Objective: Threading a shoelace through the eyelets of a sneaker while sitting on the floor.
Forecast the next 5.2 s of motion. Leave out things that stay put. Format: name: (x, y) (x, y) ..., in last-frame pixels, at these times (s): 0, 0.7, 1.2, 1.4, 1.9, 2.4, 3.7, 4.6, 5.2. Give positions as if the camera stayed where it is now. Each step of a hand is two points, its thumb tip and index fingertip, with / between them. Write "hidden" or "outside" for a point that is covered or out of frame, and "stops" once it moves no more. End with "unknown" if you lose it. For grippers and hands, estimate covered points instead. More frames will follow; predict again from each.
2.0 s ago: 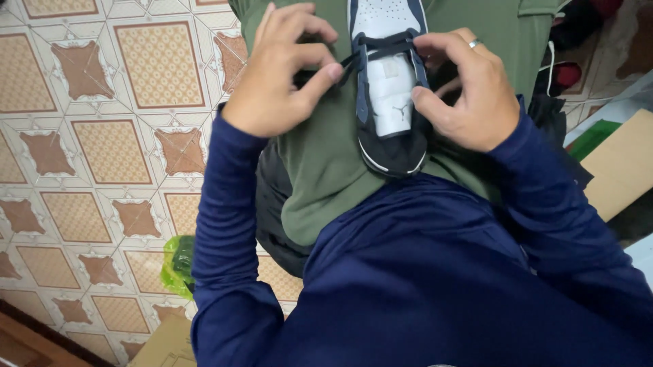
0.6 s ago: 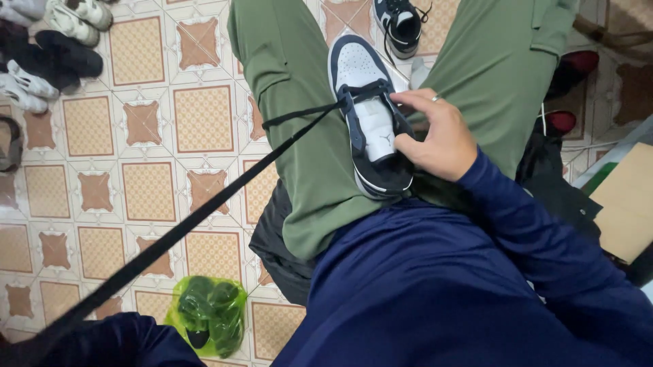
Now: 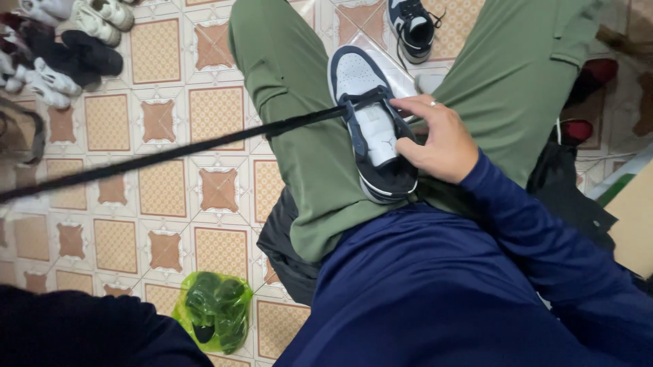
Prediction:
navy and white sneaker: (373, 122) (392, 120) (372, 121) (374, 127) (379, 139) (383, 142) (395, 137) (391, 129) (389, 128)
black shoelace: (306, 119) (214, 120) (337, 103) (373, 91) (284, 123) (293, 117) (306, 93) (308, 95) (301, 110)
right hand: (405, 143)/(391, 102) (421, 136)/(410, 98) (402, 129)/(389, 100) (405, 131)/(389, 99) (409, 131)/(391, 100) (416, 131)/(395, 95) (419, 135)/(422, 95) (407, 100)/(400, 85) (420, 101)/(415, 96)

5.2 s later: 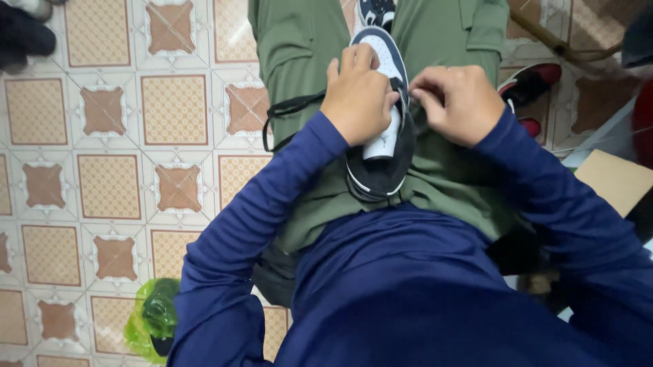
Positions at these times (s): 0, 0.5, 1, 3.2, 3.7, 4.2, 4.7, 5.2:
navy and white sneaker: (390, 122) (386, 122) (386, 123) (385, 125) (384, 126) (378, 122) (376, 116) (373, 118)
black shoelace: (301, 102) (436, 95) (404, 93) (413, 103) (397, 97) (380, 91) (364, 85) (362, 84)
left hand: (390, 96)/(380, 95) (387, 94)/(374, 98) (387, 96)/(376, 96) (374, 100)/(369, 93) (378, 141)/(356, 113) (352, 134)/(349, 105) (350, 128)/(350, 98) (345, 129)/(347, 101)
right hand: (423, 96)/(418, 91) (530, 77)/(525, 74) (437, 92)/(434, 78) unknown

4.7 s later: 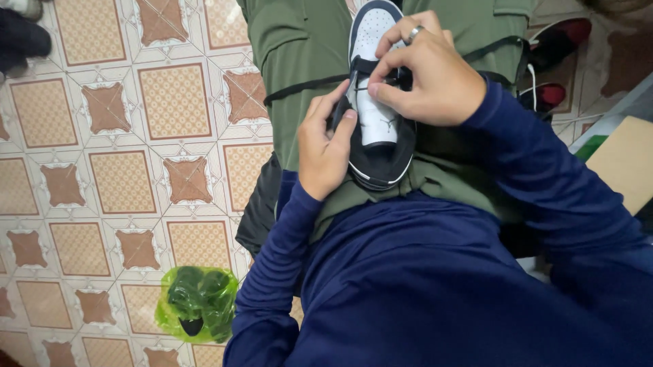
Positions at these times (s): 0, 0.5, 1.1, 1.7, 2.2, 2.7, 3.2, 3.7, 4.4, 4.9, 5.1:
navy and white sneaker: (377, 105) (374, 107) (377, 106) (386, 102) (387, 101) (387, 101) (387, 101) (386, 108) (380, 115) (375, 119) (376, 118)
black shoelace: (363, 67) (362, 66) (362, 63) (371, 72) (378, 71) (380, 69) (386, 76) (358, 82) (363, 74) (346, 83) (342, 85)
left hand: (350, 117)/(349, 84) (346, 118)/(345, 87) (332, 104)/(346, 85) (313, 94)/(320, 87) (201, 112)/(203, 109) (345, 92)/(343, 82) (354, 99)/(355, 93) (300, 92)/(300, 102) (350, 95)/(346, 88) (322, 81)/(318, 93) (301, 82)/(292, 97)
right hand: (381, 90)/(382, 89) (377, 91)/(378, 90) (368, 87)/(373, 87) (397, 79)/(401, 83) (433, 47)/(435, 61) (427, 35)/(424, 52) (414, 54)/(420, 63) (389, 80)/(397, 86) (378, 91)/(382, 96) (369, 91)/(377, 98) (369, 90)/(376, 98)

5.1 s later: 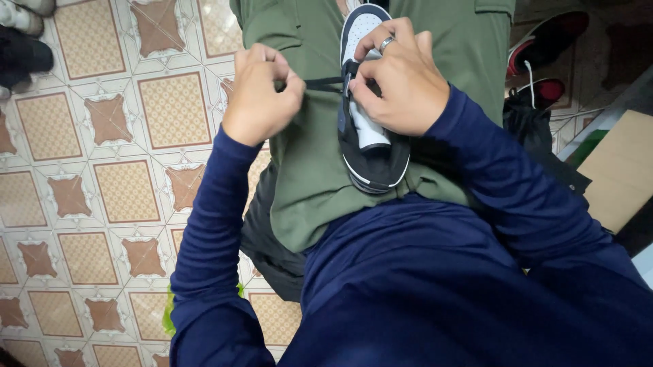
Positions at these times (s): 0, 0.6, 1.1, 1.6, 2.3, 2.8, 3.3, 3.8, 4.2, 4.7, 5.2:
navy and white sneaker: (365, 114) (367, 110) (374, 95) (374, 97) (374, 97) (373, 99) (372, 98) (373, 96) (369, 104) (374, 101) (375, 99)
black shoelace: (333, 82) (335, 84) (361, 69) (369, 72) (369, 73) (370, 69) (371, 70) (369, 69) (350, 70) (364, 71) (353, 73)
left hand: (293, 80)/(285, 96) (261, 103)/(248, 122) (270, 82)/(264, 79) (335, 99)/(335, 81) (337, 89)/(335, 89) (336, 86)/(332, 86) (339, 84)/(336, 82) (338, 91)/(338, 91) (335, 92)/(335, 92) (338, 90)/(338, 91) (327, 86)/(322, 96)
right hand: (359, 86)/(367, 93) (369, 83)/(378, 85) (397, 91)/(393, 70) (414, 88)/(399, 71) (413, 74)/(407, 71) (415, 70)/(407, 68) (411, 74)/(405, 72) (403, 71)/(396, 74) (369, 86)/(367, 79) (390, 64)/(393, 74) (379, 64)/(378, 73)

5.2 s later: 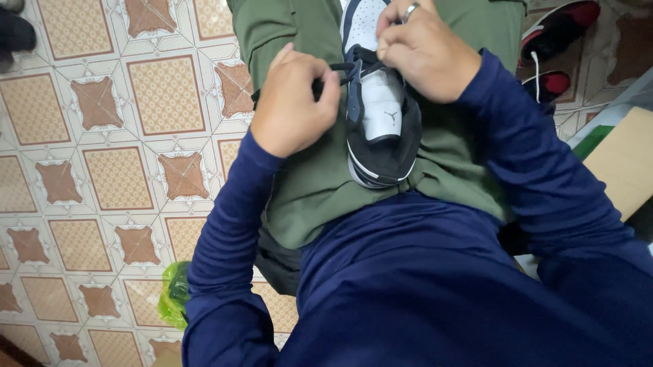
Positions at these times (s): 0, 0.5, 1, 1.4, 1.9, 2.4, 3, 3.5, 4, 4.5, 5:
navy and white sneaker: (381, 92) (373, 103) (374, 99) (373, 101) (376, 99) (379, 96) (376, 96) (384, 92) (384, 96) (386, 107) (388, 98)
black shoelace: (359, 64) (336, 70) (371, 70) (356, 69) (355, 68) (354, 65) (349, 70) (385, 59) (344, 97) (332, 91) (327, 87)
left hand: (331, 78)/(326, 88) (297, 82)/(288, 101) (329, 88)/(344, 58) (344, 81)/(351, 73) (350, 81)/(354, 73) (348, 87)/(353, 79) (314, 102)/(319, 97) (357, 62)/(346, 64) (217, 163)/(233, 189) unknown
right hand: (386, 54)/(385, 64) (366, 68)/(371, 70) (382, 76)/(377, 62) (384, 75)/(377, 63) (398, 61)/(395, 63) (416, 57)/(407, 45) (398, 82)/(404, 59) (420, 96)/(421, 78) (427, 100)/(424, 82) (419, 103)/(420, 91) (424, 106)/(420, 88)

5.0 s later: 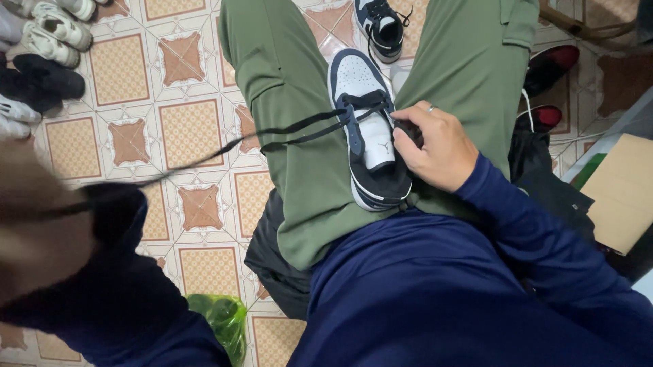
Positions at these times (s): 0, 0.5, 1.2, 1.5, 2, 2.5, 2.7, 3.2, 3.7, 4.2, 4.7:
navy and white sneaker: (369, 128) (377, 139) (382, 140) (385, 138) (395, 135) (384, 140) (385, 140) (355, 139) stops
black shoelace: (316, 120) (383, 102) (296, 133) (291, 131) (285, 124) (292, 130) (294, 130) (367, 111) (367, 112) (364, 106) (365, 106)
left hand: (97, 194)/(43, 178) (384, 115)/(380, 113) (378, 117)/(374, 119) (374, 119)/(370, 120) (371, 120)/(365, 120) (375, 119)/(370, 123) (377, 115)/(372, 121) (352, 116)/(345, 127) (349, 104)/(345, 124) stops
right hand: (401, 135)/(397, 119) (405, 135)/(398, 123) (410, 134)/(399, 120) (409, 137)/(400, 120) (409, 138)/(403, 122) (406, 126)/(394, 113) (400, 121)/(394, 115) (428, 116)/(421, 113) (482, 117)/(479, 112) (393, 125)/(384, 112) (390, 124)/(396, 126)

